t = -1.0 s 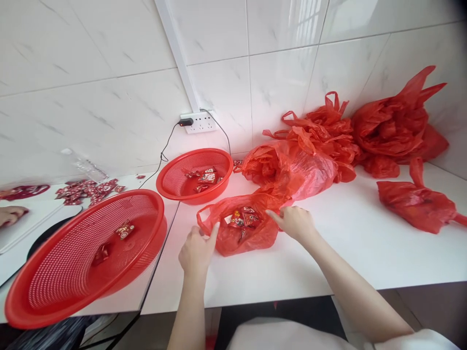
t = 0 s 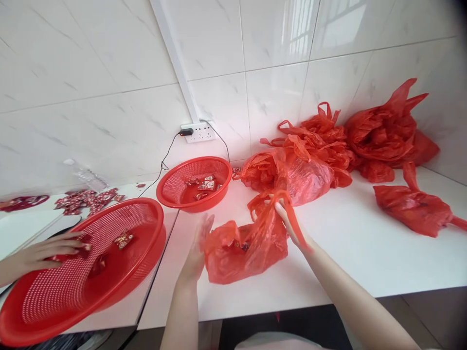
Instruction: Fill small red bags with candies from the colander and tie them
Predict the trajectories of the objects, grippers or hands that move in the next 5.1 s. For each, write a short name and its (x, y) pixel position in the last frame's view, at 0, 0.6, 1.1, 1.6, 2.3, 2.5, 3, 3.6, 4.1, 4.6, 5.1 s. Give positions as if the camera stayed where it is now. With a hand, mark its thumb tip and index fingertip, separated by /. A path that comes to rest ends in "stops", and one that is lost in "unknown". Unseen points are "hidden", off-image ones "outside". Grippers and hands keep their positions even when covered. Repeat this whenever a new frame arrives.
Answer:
small red plastic bag: (248, 226) (251, 222) (241, 220) (245, 241) (240, 220) (243, 223) (243, 230) (248, 228) (251, 226) (245, 215) (244, 228)

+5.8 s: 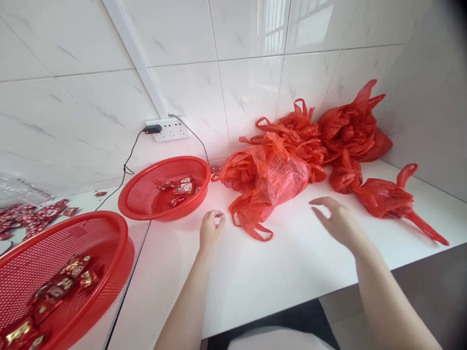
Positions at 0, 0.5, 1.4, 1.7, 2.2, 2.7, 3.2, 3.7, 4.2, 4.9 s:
small red plastic bag: (250, 214) (245, 216) (226, 228) (226, 236) (223, 232) (218, 238) (217, 242) (216, 240) (208, 242) (208, 242)
small red colander: (165, 188) (165, 188) (165, 188) (165, 188) (165, 188) (165, 188) (165, 188) (165, 188) (172, 179) (189, 161)
large red and gold candy packet: (184, 188) (184, 188) (184, 188) (184, 188) (184, 188) (184, 188) (184, 188) (184, 188) (183, 178) (210, 181)
left hand: (223, 216)/(223, 216) (234, 222)/(231, 211) (193, 214)/(199, 213) (209, 220)/(202, 212) (214, 247)/(218, 232) (218, 248)/(217, 256) (206, 251)/(206, 237) (180, 213)/(198, 224) (183, 219)/(183, 216) (194, 219)/(189, 209)
right hand: (316, 209)/(311, 205) (246, 237)/(240, 223) (262, 213)/(260, 218) (260, 231)/(254, 227) (246, 243)/(233, 233) (240, 217)/(240, 219) (246, 224)/(236, 222) (224, 247)/(214, 226) (218, 206)/(211, 199) (219, 212)/(207, 204)

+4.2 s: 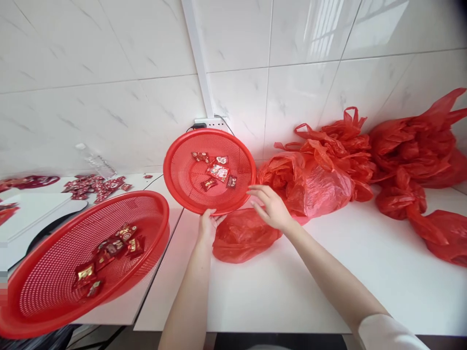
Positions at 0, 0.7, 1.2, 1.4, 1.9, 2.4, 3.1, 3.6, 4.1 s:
small red colander: (209, 172) (228, 157) (235, 160) (232, 160) (213, 159) (237, 163) (213, 159) (229, 157) (205, 154)
large red and gold candy packet: (218, 172) (243, 180) (252, 193) (251, 195) (244, 191) (250, 213) (250, 218) (245, 237) (245, 237)
left hand: (215, 210)/(215, 207) (227, 212)/(222, 202) (231, 214)/(228, 205) (231, 212)/(229, 202) (222, 210)/(223, 202) (230, 211)/(226, 203) (218, 208)/(218, 201) (227, 211)/(224, 202) (214, 206)/(213, 199)
right hand: (253, 204)/(246, 196) (250, 211)/(240, 201) (237, 219)/(233, 194) (244, 218)/(231, 203) (246, 202)/(241, 202) (251, 220)/(241, 202) (249, 201)/(243, 207) (241, 205)/(239, 194) (246, 203)/(241, 210)

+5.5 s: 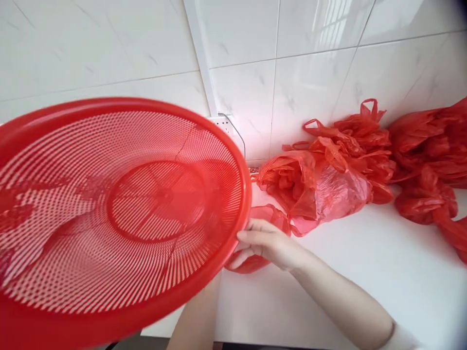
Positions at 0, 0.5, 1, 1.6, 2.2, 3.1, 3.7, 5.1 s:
small red plastic bag: (264, 224) (264, 224) (264, 224) (249, 254) (264, 286) (275, 248) (279, 231) (286, 233)
large red colander: (124, 216) (81, 295) (93, 253) stops
right hand: (237, 235)/(223, 240) (150, 290)/(156, 300) (153, 277)/(153, 262) (287, 236)/(278, 224) (316, 176)/(318, 161) (277, 194)/(272, 191) (287, 218)/(282, 228) (288, 193)/(302, 203)

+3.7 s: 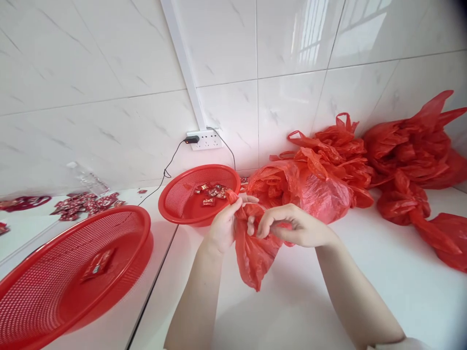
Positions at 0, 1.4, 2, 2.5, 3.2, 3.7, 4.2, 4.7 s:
small red plastic bag: (254, 248) (267, 247) (258, 237) (258, 251) (430, 242) (438, 251) stops
small red plastic bag: hidden hidden hidden hidden hidden (284, 200) (279, 211) (249, 236)
left hand: (244, 198)/(257, 200) (239, 210)/(248, 215) (212, 209)/(216, 220) (227, 215)/(226, 209) (230, 219)/(229, 212) (241, 224)/(240, 218) (270, 232)/(248, 185) (241, 217)/(242, 206)
right hand: (271, 230)/(266, 241) (272, 205)/(286, 214) (300, 207)/(324, 213) (252, 245)/(249, 223) (435, 219)/(425, 217) (287, 201)/(293, 193) (286, 197)/(277, 200) (292, 206)/(288, 202)

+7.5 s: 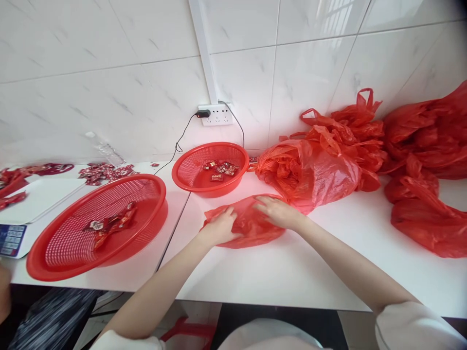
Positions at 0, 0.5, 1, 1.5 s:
small red colander: (210, 169) (210, 169) (210, 169) (207, 152)
left hand: (241, 233)/(238, 221) (249, 239)/(250, 214) (212, 186)/(224, 192) (220, 194)/(222, 191)
right hand: (265, 217)/(254, 208) (249, 223)/(246, 209) (253, 225)/(248, 212) (256, 183)/(250, 176)

